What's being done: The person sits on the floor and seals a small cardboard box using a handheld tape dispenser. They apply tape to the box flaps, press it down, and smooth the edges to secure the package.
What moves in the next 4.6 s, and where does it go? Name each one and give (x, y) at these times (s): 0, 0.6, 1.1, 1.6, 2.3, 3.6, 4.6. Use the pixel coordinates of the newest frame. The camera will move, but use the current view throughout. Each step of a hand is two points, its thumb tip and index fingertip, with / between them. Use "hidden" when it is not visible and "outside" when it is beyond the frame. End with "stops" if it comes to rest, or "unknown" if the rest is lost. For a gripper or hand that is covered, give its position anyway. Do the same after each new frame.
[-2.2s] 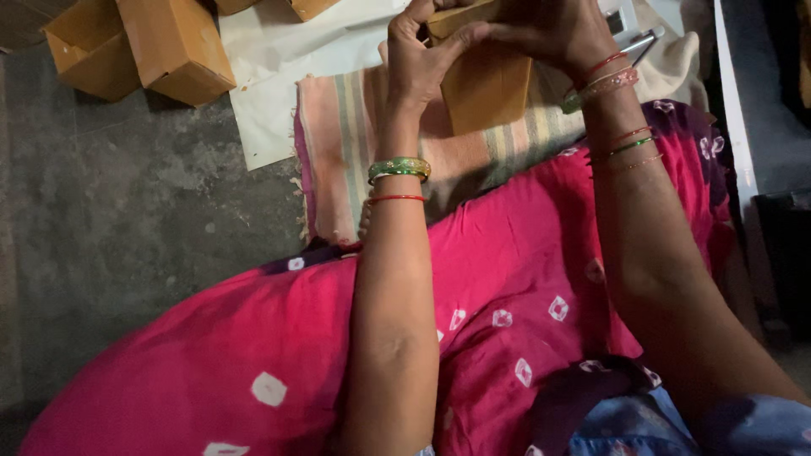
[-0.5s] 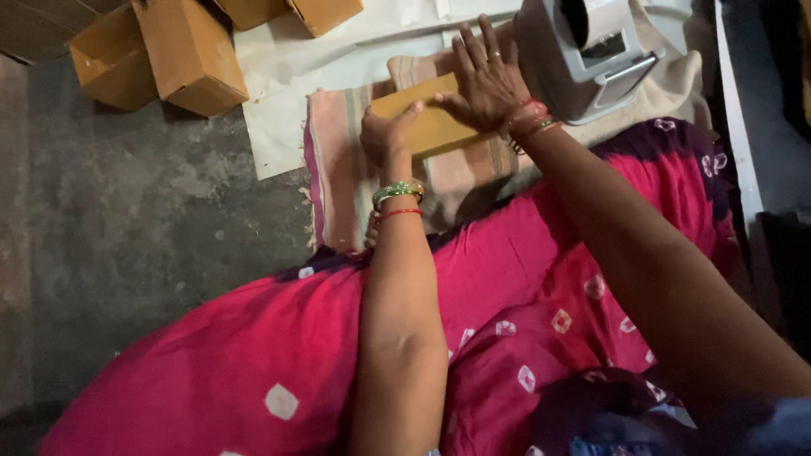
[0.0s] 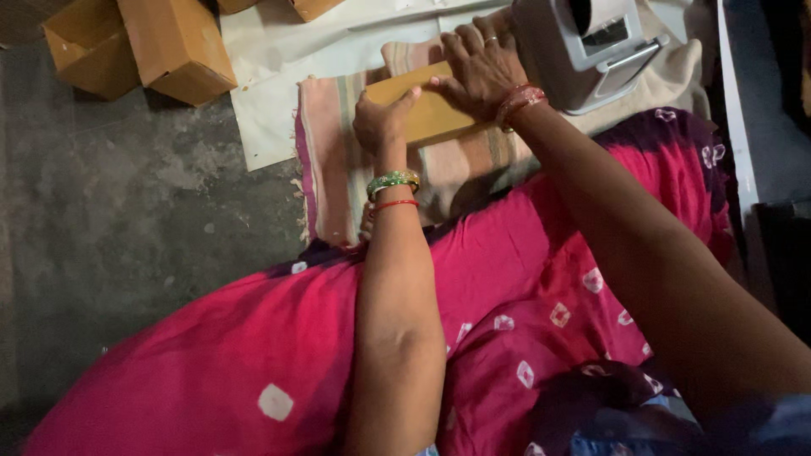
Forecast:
small flat brown cardboard box: (433, 104) (430, 98) (435, 60) (453, 77) (458, 77) (452, 78) (469, 107)
left hand: (419, 89)/(384, 94) (414, 81)/(380, 98) (362, 46)/(379, 58) (415, 75)/(395, 84) (381, 72)/(378, 73) (405, 81)/(400, 84) (426, 76)/(401, 85)
right hand: (429, 81)/(447, 36) (438, 90)/(468, 32) (515, 75)/(492, 51) (447, 73)/(456, 22) (439, 93)/(455, 44) (461, 43)/(482, 25) (427, 115)/(418, 76)

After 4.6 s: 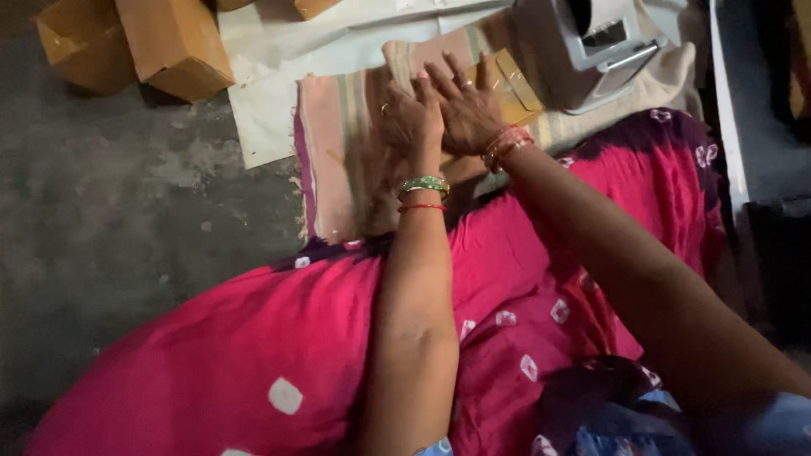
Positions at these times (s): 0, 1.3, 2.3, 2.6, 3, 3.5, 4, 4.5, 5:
small flat brown cardboard box: (471, 108) (476, 108) (460, 92) (452, 99) (450, 99) (442, 98) stops
left hand: (429, 76)/(403, 86) (372, 77)/(384, 75) (381, 71)/(397, 83) (434, 70)/(374, 69) (438, 57)/(418, 30) (395, 74)/(394, 79) (404, 79)/(375, 63) (381, 69)/(375, 67) (380, 75)/(384, 91)
right hand: (431, 115)/(422, 76) (400, 122)/(395, 70) (533, 29)/(525, 52) (451, 88)/(472, 43) (455, 64)/(468, 33) (480, 54)/(489, 19) (472, 53)/(472, 37) (466, 63)/(474, 40) (478, 71)/(489, 36)

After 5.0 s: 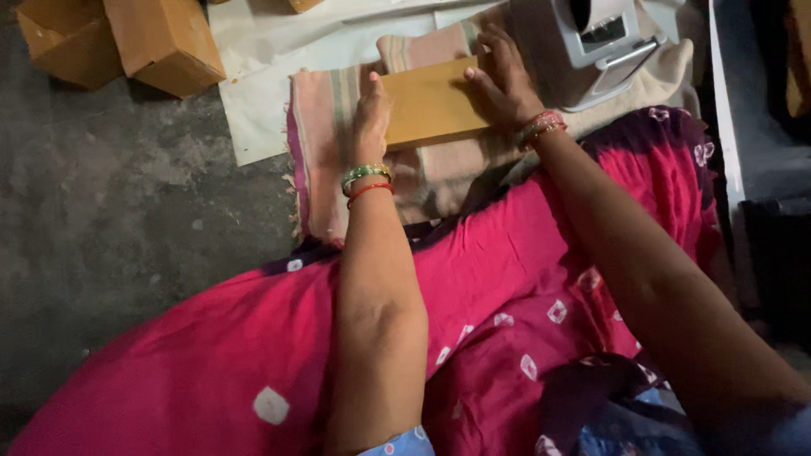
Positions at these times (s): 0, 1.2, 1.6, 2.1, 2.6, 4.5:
left hand: (374, 75)/(378, 92) (378, 78)/(383, 99) (369, 80)/(380, 106) (366, 74)/(378, 85) (344, 26)/(367, 24) (378, 8)/(392, 0)
right hand: (472, 71)/(483, 35) (470, 75)/(481, 45) (471, 78)/(490, 44) (485, 61)/(511, 28) (587, 25)/(613, 6) outside

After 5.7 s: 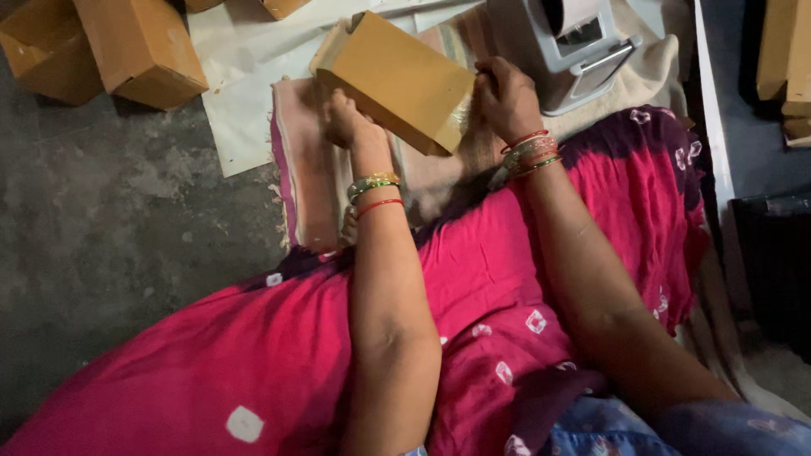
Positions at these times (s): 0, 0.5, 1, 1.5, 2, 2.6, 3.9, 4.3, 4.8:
small flat brown cardboard box: (399, 84) (407, 65) (379, 71) (393, 84) (388, 79) (362, 63) (378, 63) stops
left hand: (338, 86)/(342, 96) (369, 67)/(361, 65) (300, 87)/(321, 92) (325, 107)/(328, 126) (341, 76)/(337, 95) (384, 35)/(327, 87) (331, 47)/(352, 39) (348, 42)/(363, 49) (356, 41)/(365, 32)
right hand: (481, 77)/(481, 66) (443, 112)/(456, 56) (467, 110)/(445, 76) (483, 84)/(496, 59) (468, 104)/(476, 63) (460, 100)/(443, 79) (452, 87)/(452, 57) (460, 85)/(461, 76) (436, 112)/(453, 48)

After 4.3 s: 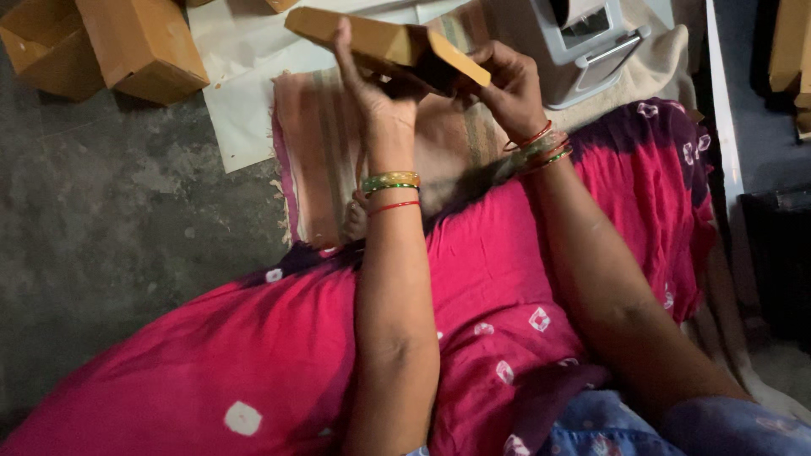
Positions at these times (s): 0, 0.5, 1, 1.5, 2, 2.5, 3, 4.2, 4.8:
small flat brown cardboard box: (383, 51) (378, 54) (438, 109) (462, 110) (457, 116) (453, 115) (462, 116) (445, 109) (447, 109)
left hand: (349, 32)/(365, 40) (357, 31)/(367, 22) (425, 11)/outside (458, 24)/(444, 22) (432, 20)/(429, 28) (403, 21)/(419, 18) (449, 28)/(435, 15) (451, 31)/outside (458, 33)/(437, 4)
right hand: (464, 75)/(464, 66) (439, 103)/(456, 37) (485, 53)/outside (504, 32)/(520, 18) (503, 36)/(524, 21) (481, 47)/(489, 22) (511, 24)/(514, 25) (562, 15)/outside (601, 18)/(613, 40)

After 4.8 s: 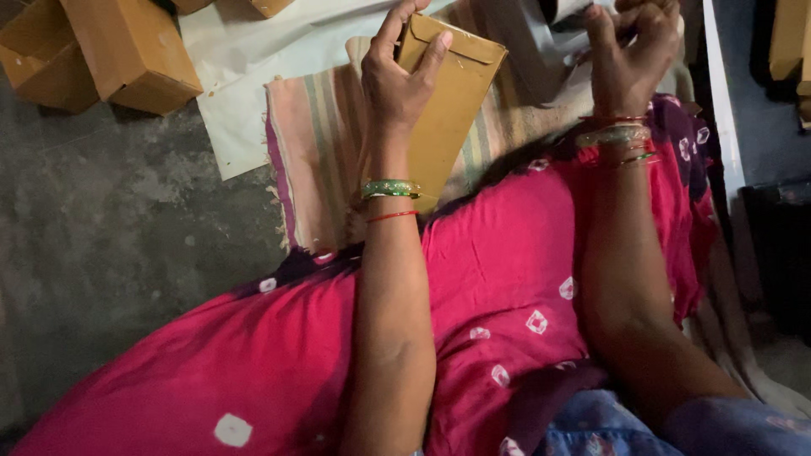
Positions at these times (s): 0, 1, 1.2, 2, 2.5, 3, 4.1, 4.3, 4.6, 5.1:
small flat brown cardboard box: (438, 111) (440, 112) (439, 107) (453, 108) (455, 107) (463, 123) (460, 125) (456, 127) (449, 119) (425, 87)
left hand: (446, 33)/(424, 5) (439, 32)/(421, 6) (427, 26)/(413, 12) (429, 26)/(419, 0) (442, 25)/(436, 10) (440, 23)/(426, 50) (462, 30)/(451, 38) (470, 52)/(453, 34) (462, 38)/outside (338, 17)/(346, 2)
right hand: (596, 10)/(610, 32) (603, 57)/(616, 56) (623, 61)/(629, 63) (490, 33)/(499, 37) (478, 40)/(477, 35) (473, 72)/(478, 43) (465, 70)/(484, 17) (476, 66)/(475, 39) (492, 41)/(480, 24) (471, 66)/(487, 2)

